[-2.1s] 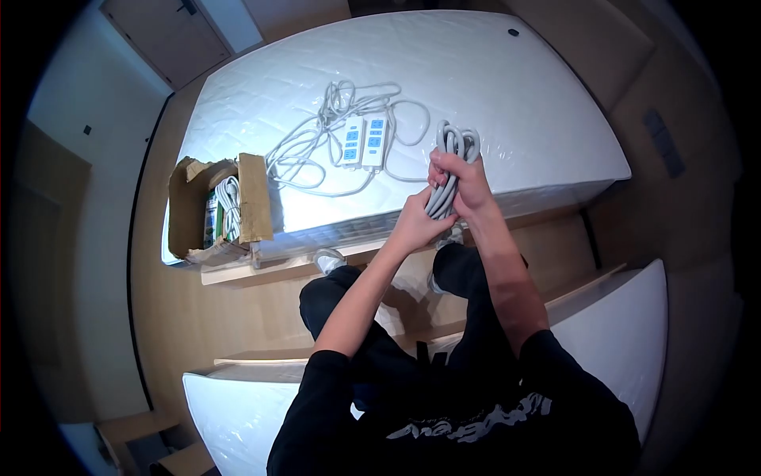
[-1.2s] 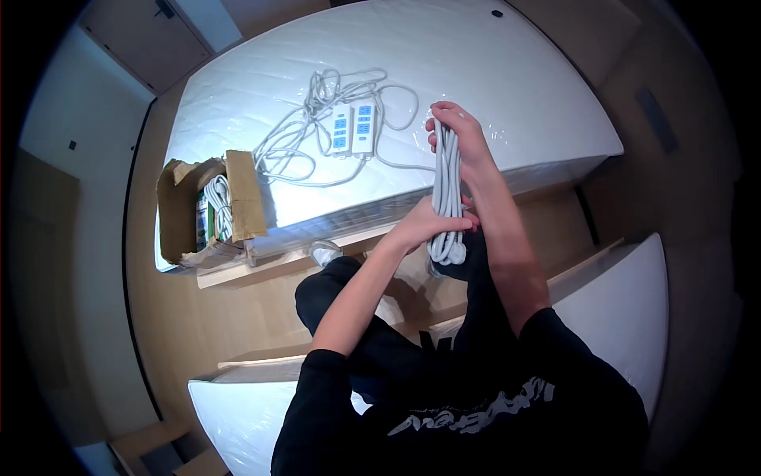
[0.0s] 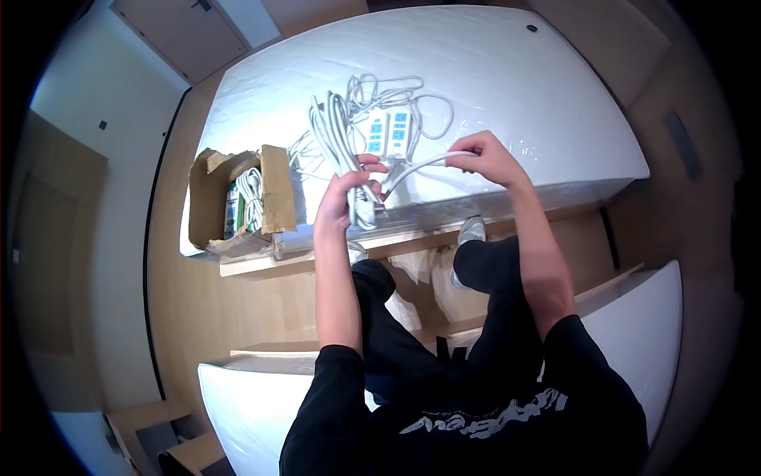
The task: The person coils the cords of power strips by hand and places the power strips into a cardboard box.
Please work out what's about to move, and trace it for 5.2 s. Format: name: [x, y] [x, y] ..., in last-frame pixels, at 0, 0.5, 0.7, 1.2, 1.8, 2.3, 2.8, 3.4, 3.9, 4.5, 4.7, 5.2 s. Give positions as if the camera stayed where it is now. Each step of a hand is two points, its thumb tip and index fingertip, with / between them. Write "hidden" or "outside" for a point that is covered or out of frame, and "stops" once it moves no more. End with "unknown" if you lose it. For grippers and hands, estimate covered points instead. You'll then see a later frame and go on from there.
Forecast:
white power strip with grey cord: [345, 157] [408, 165] [432, 187] [440, 184] [431, 173] [452, 175] [445, 174] [447, 184] [458, 191] [449, 203] [468, 199] [500, 208]
left hand: [365, 175]/[374, 160] [417, 200]/[425, 183] [443, 221]/[456, 214] [457, 223]/[461, 211] [455, 215]/[463, 198] [456, 218]/[454, 205] [451, 212]/[446, 195] [454, 225]/[459, 214] [475, 235]/[475, 225] [451, 262]/[455, 250] [471, 253]/[485, 235] [478, 210]/[498, 221]
right hand: [448, 163]/[448, 163] [436, 160]/[436, 157] [444, 151]/[448, 140] [456, 118]/[453, 111] [477, 113]/[469, 107] [468, 127]/[436, 130] [447, 136]/[433, 129] [462, 127]/[438, 132] [466, 121]/[433, 129] [466, 158]/[411, 124] [468, 161]/[444, 126] [557, 170]/[526, 122]

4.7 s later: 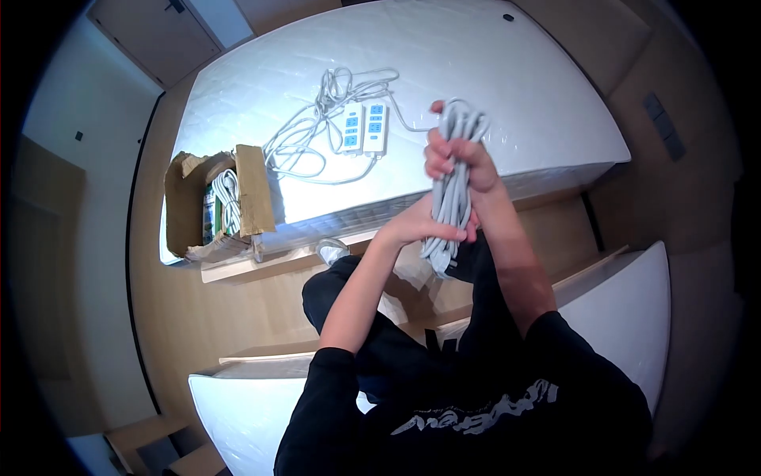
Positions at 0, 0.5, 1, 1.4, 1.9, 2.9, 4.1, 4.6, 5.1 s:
white power strip with grey cord: [452, 188] [485, 196] [489, 193] [471, 185] [461, 173] [454, 159] [459, 164] [441, 186] [425, 168]
left hand: [457, 244]/[470, 224] [461, 200]/[482, 210] [427, 176]/[446, 169] [431, 169]/[451, 165] [468, 212]/[468, 191] [465, 225]/[425, 175] [430, 206]/[408, 167] [390, 141]/[400, 136] [388, 128]/[385, 109]
right hand: [451, 148]/[425, 114] [544, 154]/[510, 106] [550, 144]/[523, 102] [506, 117]/[474, 92] [467, 103]/[448, 90] [468, 101]/[452, 109] [455, 136]/[431, 107] [431, 186]/[405, 163] [403, 148]/[402, 125]

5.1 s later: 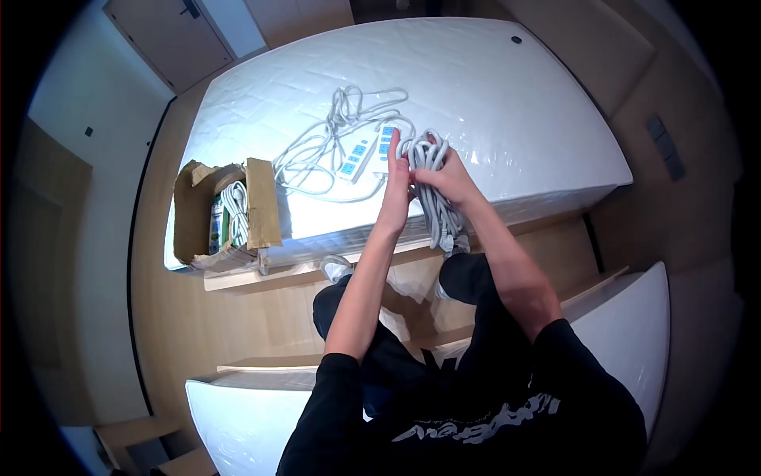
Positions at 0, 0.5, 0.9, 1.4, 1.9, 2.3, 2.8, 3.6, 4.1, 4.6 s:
white power strip with grey cord: [433, 193] [421, 208] [421, 207] [434, 211] [465, 220] [443, 203] [432, 206] [435, 202] [426, 196] [449, 148]
left hand: [399, 154]/[396, 133] [382, 158]/[388, 147] [384, 163]/[399, 147] [402, 163]/[404, 163] [380, 167]/[401, 176] [403, 176]/[420, 175] [419, 184]/[440, 194] [446, 222]/[439, 215] [438, 231]/[417, 212] [397, 134]/[356, 111]
right hand: [412, 173]/[412, 150] [399, 190]/[408, 152] [396, 190]/[406, 154] [410, 175]/[415, 161] [461, 241]/[434, 201] [446, 140]/[437, 137] [428, 149]/[425, 155] [430, 159]/[435, 164] [411, 176]/[411, 177] [434, 113]/[426, 108]

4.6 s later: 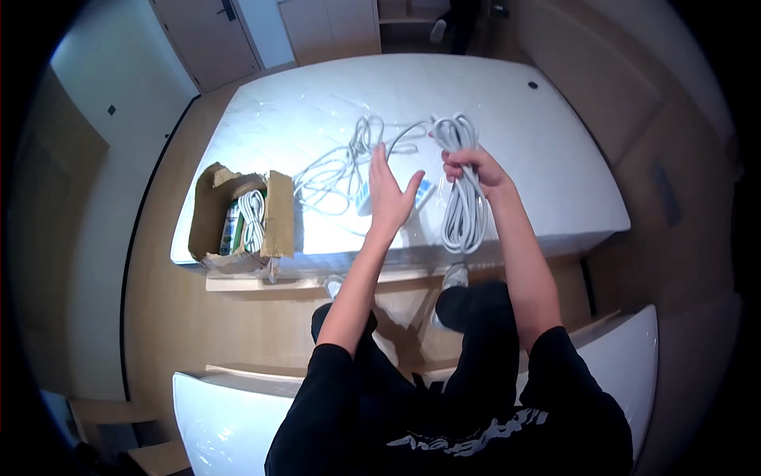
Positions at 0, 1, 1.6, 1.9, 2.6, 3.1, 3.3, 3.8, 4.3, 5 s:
white power strip with grey cord: [461, 188] [498, 267] [463, 350] [437, 354] [293, 199] [241, 208] [248, 210] [252, 222] [246, 208] [245, 217]
white power strip with grey cord: [360, 190] [360, 190] [360, 190] [360, 190] [360, 190] [360, 190] [360, 190] [360, 190] [360, 190] [400, 175]
left hand: [417, 170]/[384, 145] [525, 273]/[473, 181] [402, 323]/[464, 329] [407, 274]/[428, 280] [307, 213]/[285, 200] [235, 193]/[234, 204] [248, 211]/[247, 215] [244, 240]/[241, 234] [251, 216]/[225, 209] [292, 274]/[293, 271]
right hand: [452, 156]/[446, 151] [487, 225]/[479, 195] [452, 387]/[466, 350] [453, 373]/[442, 351] [292, 187]/[296, 188] [240, 197]/[242, 201] [239, 201]/[245, 202] [245, 194]/[261, 201] [251, 216]/[266, 208] [387, 207]/[419, 214]

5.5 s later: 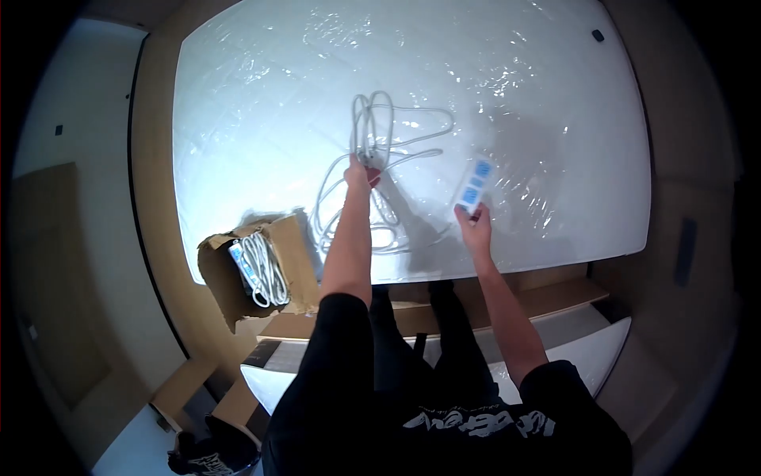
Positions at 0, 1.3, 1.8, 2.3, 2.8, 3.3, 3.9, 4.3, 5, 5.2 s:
white power strip with grey cord: [473, 187] [306, 397] [308, 351] [350, 328] [455, 380] [549, 424] [458, 469] [346, 444] [299, 469] [288, 470]
left hand: [353, 152]/[367, 162] [74, 331]/[76, 308] [228, 325]/[287, 328] [310, 301]/[324, 294] [474, 400]/[468, 346] outside/[518, 465] [506, 437]/[490, 410] [369, 468]/[367, 461] [330, 462]/[315, 453] [281, 444]/[285, 418]
right hand: [458, 212]/[473, 203] [232, 370]/[183, 296] [249, 317]/[275, 316] [351, 373]/[345, 343] [509, 398]/[511, 361] [637, 380]/[610, 373] unknown

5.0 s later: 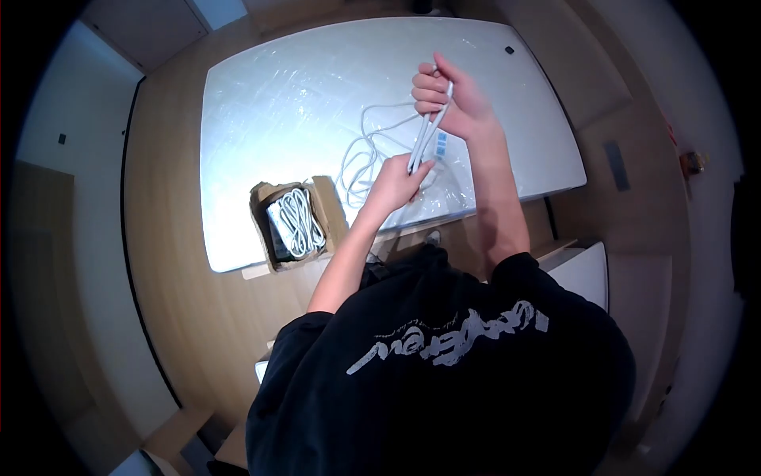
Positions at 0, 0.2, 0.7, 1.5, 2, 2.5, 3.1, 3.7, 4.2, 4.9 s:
white power strip with grey cord: [428, 143] [419, 157] [435, 192] [447, 188] [455, 183] [469, 179] [452, 176] [466, 142] [427, 129] [417, 158]
left hand: [437, 173]/[423, 186] [403, 169]/[402, 157] [403, 169]/[424, 178] [456, 211]/[442, 214] [455, 216]/[443, 215] [460, 217]/[452, 218] [447, 215]/[439, 214] [468, 146]/[468, 130] [437, 151]/[433, 128] [424, 169]/[417, 183]
right hand: [438, 50]/[435, 72] [446, 70]/[449, 103] [479, 136]/[479, 160] [444, 168]/[439, 172] [445, 163]/[441, 171] [474, 150]/[465, 158] [452, 150]/[455, 153] [470, 132]/[470, 143] [410, 118]/[424, 117] [422, 98]/[414, 117]

